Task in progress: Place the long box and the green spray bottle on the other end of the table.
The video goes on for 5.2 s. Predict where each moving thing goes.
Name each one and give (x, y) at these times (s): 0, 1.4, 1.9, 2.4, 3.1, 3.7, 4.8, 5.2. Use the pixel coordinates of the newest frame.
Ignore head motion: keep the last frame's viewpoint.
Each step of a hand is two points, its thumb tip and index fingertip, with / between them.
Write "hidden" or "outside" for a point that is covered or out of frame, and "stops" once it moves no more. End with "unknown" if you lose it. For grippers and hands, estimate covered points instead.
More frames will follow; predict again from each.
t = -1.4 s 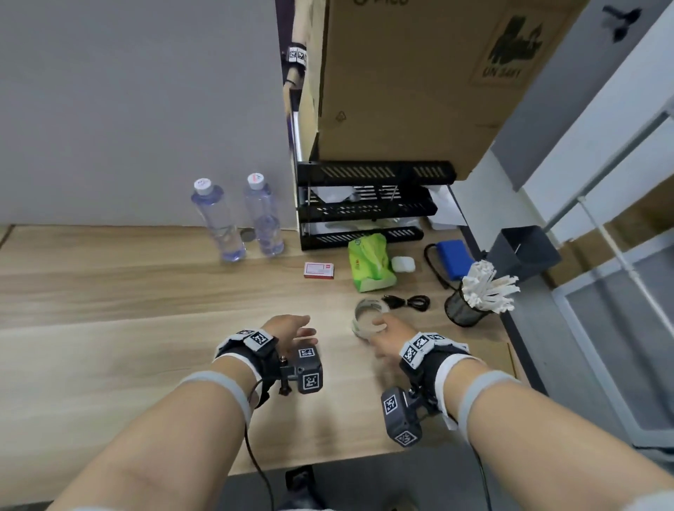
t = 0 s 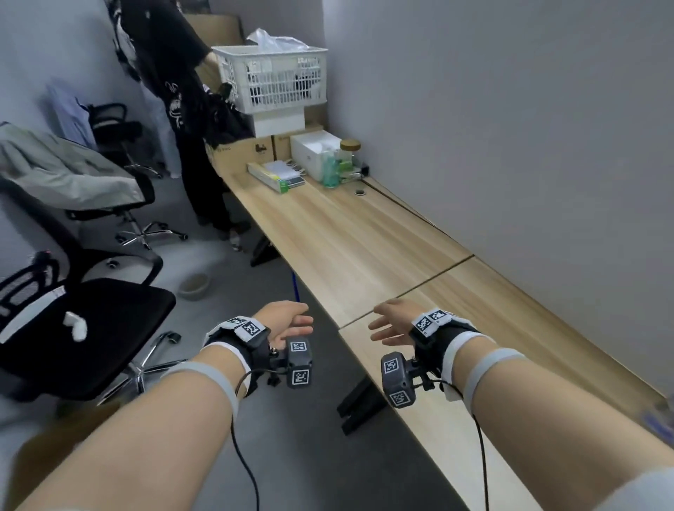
long yellow and green box: (268, 177) (268, 177) (268, 177) (266, 176) (263, 178) (266, 173) (384, 218) (480, 328)
green spray bottle: (330, 169) (330, 169) (330, 169) (330, 169) (333, 171) (327, 180) (420, 310) (481, 506)
left hand: (307, 306)/(306, 309) (255, 179)/(256, 183) (265, 179)/(264, 179) (272, 173)/(268, 185) (272, 175)/(266, 186) (273, 166)/(270, 177) (387, 225)/(387, 234) (482, 338)/(474, 350)
right hand: (378, 309)/(376, 313) (286, 189)/(286, 194) (282, 183)/(288, 185) (272, 186)/(281, 185) (300, 176)/(316, 176) (314, 168)/(326, 170) (388, 267)/(407, 282) (453, 427)/(470, 471)

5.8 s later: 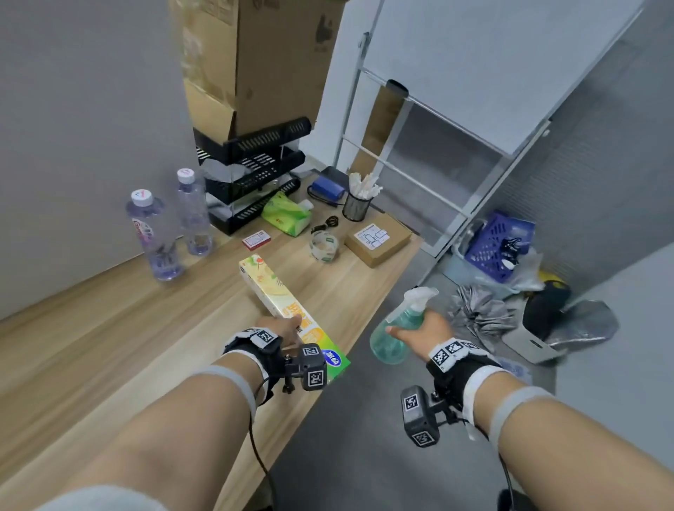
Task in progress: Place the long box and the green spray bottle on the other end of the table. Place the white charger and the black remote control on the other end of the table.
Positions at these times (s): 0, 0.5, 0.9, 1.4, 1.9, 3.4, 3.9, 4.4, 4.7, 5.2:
long yellow and green box: (292, 315) (316, 280) (314, 263) (309, 269) stops
green spray bottle: (399, 328) (370, 264) (353, 246) stops
left hand: (298, 316)/(294, 330) (320, 278)/(319, 292) (319, 265)/(310, 273) (276, 303)/(268, 305) outside unknown
right hand: (386, 332)/(404, 325) (368, 269)/(374, 258) (354, 253)/(353, 242) (344, 267)/(349, 260) outside/(84, 499) unknown

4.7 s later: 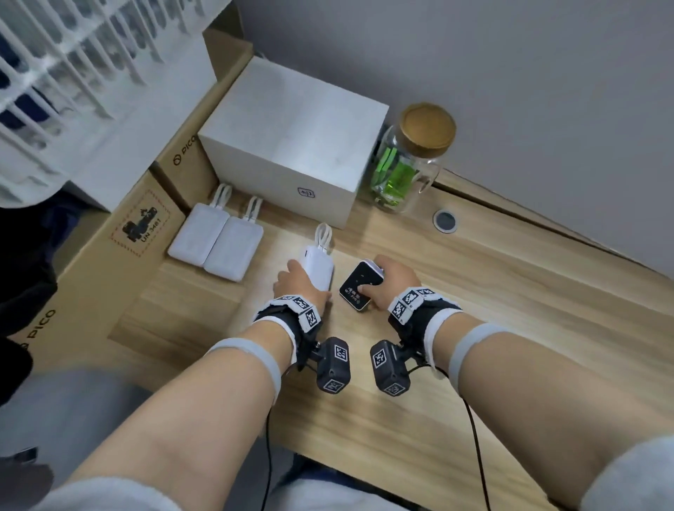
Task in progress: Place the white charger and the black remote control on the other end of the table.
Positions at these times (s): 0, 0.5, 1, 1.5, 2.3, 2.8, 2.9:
black remote control: (360, 284) (659, 447) outside outside outside outside outside
white charger: (317, 268) (576, 388) outside outside outside outside outside
left hand: (330, 294)/(295, 273) (592, 416)/(559, 382) outside outside outside outside outside
right hand: (359, 290)/(369, 277) (643, 438)/(637, 421) outside outside outside outside outside

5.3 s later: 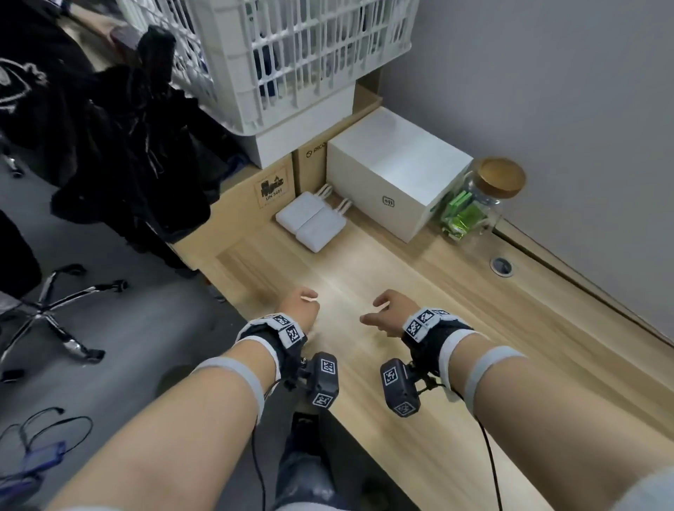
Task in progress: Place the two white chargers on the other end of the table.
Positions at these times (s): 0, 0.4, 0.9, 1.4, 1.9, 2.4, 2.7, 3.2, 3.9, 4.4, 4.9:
white charger: (321, 229) (321, 229) (327, 230) (351, 275) (533, 442) hidden hidden hidden outside outside outside
white charger: (300, 213) (300, 213) (309, 213) (329, 253) (476, 409) outside outside outside outside outside outside
left hand: (314, 309)/(323, 302) (299, 235)/(295, 213) (308, 227)/(290, 209) (333, 274)/(312, 259) (486, 429)/(463, 415) outside outside outside outside outside outside
right hand: (356, 320)/(374, 309) (319, 253)/(353, 232) (313, 247)/(351, 225) (343, 279)/(378, 263) (533, 440)/(536, 424) unknown

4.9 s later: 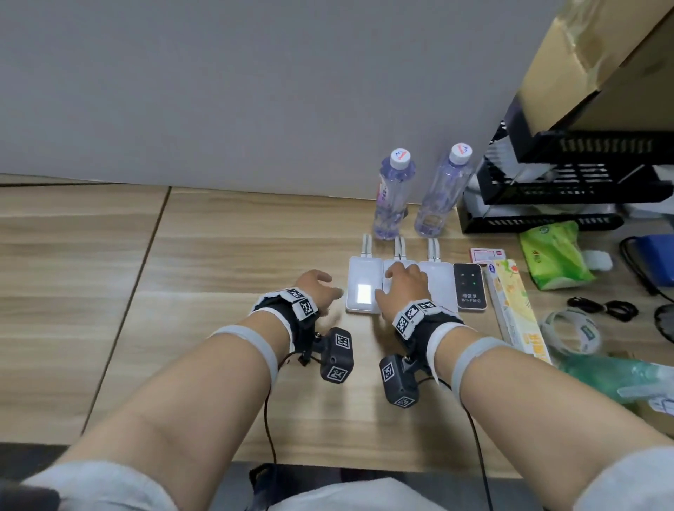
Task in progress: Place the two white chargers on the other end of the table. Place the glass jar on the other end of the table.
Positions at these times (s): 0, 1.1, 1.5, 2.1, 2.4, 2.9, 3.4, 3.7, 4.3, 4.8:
white charger: (398, 276) hidden hidden hidden hidden hidden hidden (409, 286) stops
glass jar with wooden lid: outside outside outside outside outside outside outside outside outside (191, 338)
left hand: (340, 293)/(331, 283) outside outside outside outside outside outside outside outside (113, 281)/(163, 309)
right hand: (383, 291)/(391, 278) outside outside outside outside outside outside outside outside (178, 376)/(217, 379)

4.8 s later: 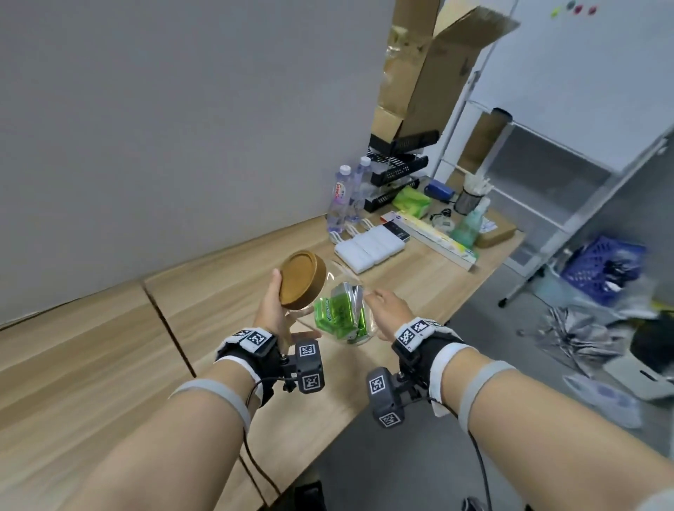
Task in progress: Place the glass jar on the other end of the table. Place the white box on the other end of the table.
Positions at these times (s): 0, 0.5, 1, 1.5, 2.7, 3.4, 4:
glass jar with wooden lid: (327, 298) (303, 255) (307, 225) (310, 212) hidden hidden hidden
left hand: (279, 270)/(304, 287) (272, 230)/(290, 248) (292, 197)/(293, 218) (286, 202)/(282, 219) unknown
right hand: (363, 293)/(366, 301) (320, 252)/(326, 245) (329, 225)/(324, 222) (326, 237)/(320, 240) outside unknown

